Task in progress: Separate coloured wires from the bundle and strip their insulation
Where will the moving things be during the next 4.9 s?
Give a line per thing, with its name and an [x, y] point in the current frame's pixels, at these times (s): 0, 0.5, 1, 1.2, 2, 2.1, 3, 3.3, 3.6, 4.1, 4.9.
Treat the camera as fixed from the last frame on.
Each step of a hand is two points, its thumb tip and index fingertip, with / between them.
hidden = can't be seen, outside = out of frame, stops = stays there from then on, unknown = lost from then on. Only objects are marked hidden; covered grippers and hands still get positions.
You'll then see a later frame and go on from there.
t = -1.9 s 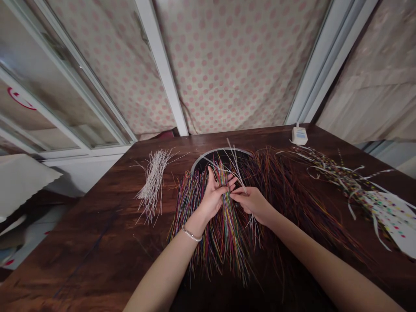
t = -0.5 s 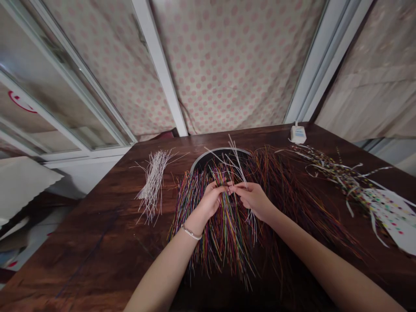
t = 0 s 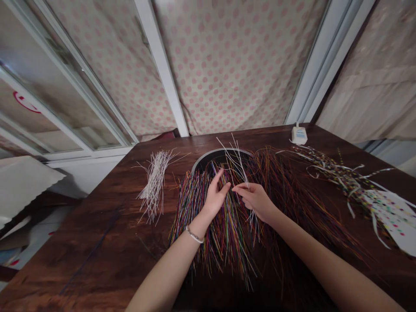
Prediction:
small bunch of white wires: [248, 189] [248, 189] [248, 189] [248, 189] [246, 189] [246, 189] [238, 192] [246, 190] [256, 185] [267, 179] [265, 175]
single thin insulated wire: hidden hidden hidden hidden [234, 190] [234, 190] [233, 187] [229, 179] [227, 174] [231, 175] [221, 180]
right hand: [235, 189]/[234, 191] [235, 190]/[232, 192] [235, 191]/[234, 196] [236, 192]/[235, 196] [238, 193]/[237, 197] [238, 192]/[237, 196] [230, 201]/[230, 207] [237, 192]/[238, 195] [248, 179]/[245, 182] [253, 176]/[252, 179] [258, 177]/[258, 179]

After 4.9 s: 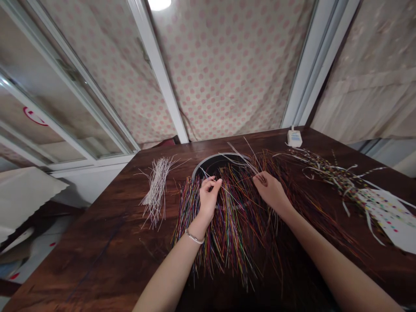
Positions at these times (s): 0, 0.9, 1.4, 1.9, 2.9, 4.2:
small bunch of white wires: [261, 178] [268, 178] [297, 171] [322, 166] [248, 191] [148, 182]
left hand: [221, 183]/[220, 189] [250, 270]/[257, 253] unknown
right hand: [254, 179]/[255, 182] [264, 172]/[265, 178] [292, 164]/[298, 167] [322, 160]/[330, 164] [245, 194]/[252, 206] [238, 198]/[233, 195]

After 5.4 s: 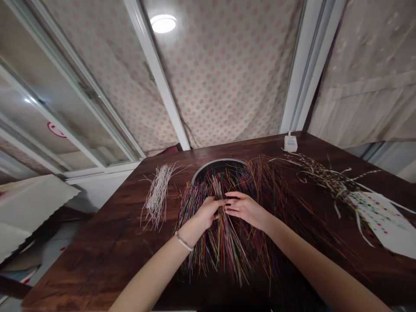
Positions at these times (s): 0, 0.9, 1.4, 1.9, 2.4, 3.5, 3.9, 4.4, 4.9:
bundle of multicoloured wires: [222, 220] [213, 218] [218, 220] [219, 221] [220, 220] [220, 222] stops
left hand: [228, 201]/[224, 200] [211, 197]/[213, 196] [218, 198]/[220, 190] [218, 206]/[222, 193] [220, 204]/[222, 189] [223, 205]/[226, 196] stops
right hand: [232, 207]/[227, 194] [233, 199]/[229, 196] [222, 213]/[223, 216] [238, 198]/[237, 195] [221, 207]/[221, 212] [223, 207]/[224, 213] stops

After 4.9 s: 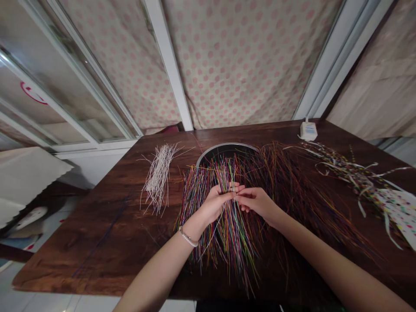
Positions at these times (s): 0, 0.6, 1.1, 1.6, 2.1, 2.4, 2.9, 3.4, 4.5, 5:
small bunch of white wires: hidden hidden hidden hidden hidden hidden [220, 234] [264, 173] [238, 203] [240, 203]
right hand: [235, 198]/[236, 203] [236, 198]/[237, 202] [257, 179]/[258, 179] [251, 183]/[247, 172] [227, 228]/[219, 229] [225, 227]/[225, 230] [227, 224]/[224, 229] [267, 176]/[268, 175] [234, 203]/[241, 196] [236, 202]/[240, 193]

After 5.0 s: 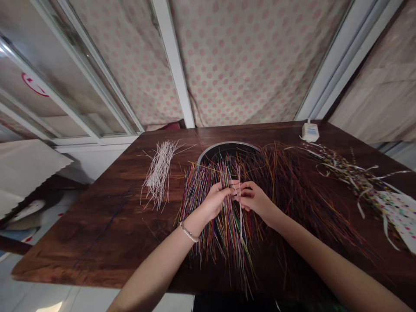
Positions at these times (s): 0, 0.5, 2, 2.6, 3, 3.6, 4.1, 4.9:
small bunch of white wires: [240, 201] [248, 195] [259, 187] [250, 190] stops
right hand: [237, 200]/[241, 190] [244, 188]/[244, 197] [248, 186]/[245, 191] [237, 196]/[235, 198] [238, 196]/[235, 203] stops

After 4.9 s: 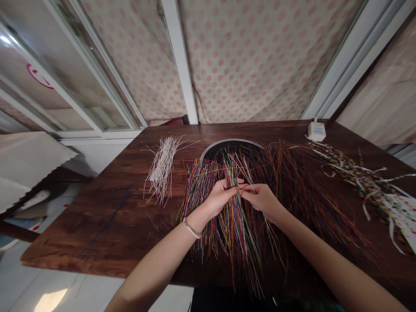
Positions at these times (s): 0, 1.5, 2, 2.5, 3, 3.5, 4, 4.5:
bundle of multicoloured wires: [236, 208] [227, 208] stops
small bunch of white wires: [254, 187] [255, 188] [256, 189] [258, 190] [260, 191] [263, 188] [274, 183] [290, 176]
single thin yellowish wire: hidden hidden hidden [239, 189] [240, 191] [245, 190] [243, 185] [249, 188]
left hand: [243, 189]/[245, 181] [240, 184]/[240, 188] [239, 184]/[238, 187] [237, 182]/[233, 185] [235, 182]/[231, 184] [241, 185]/[241, 187] [233, 180]/[232, 182] [233, 180]/[233, 182]
right hand: [240, 193]/[240, 200] [241, 192]/[241, 196] [242, 195]/[242, 197] [245, 200]/[243, 202] [249, 205]/[250, 208] [249, 196]/[246, 200] [255, 193]/[256, 195] [268, 179]/[268, 182]

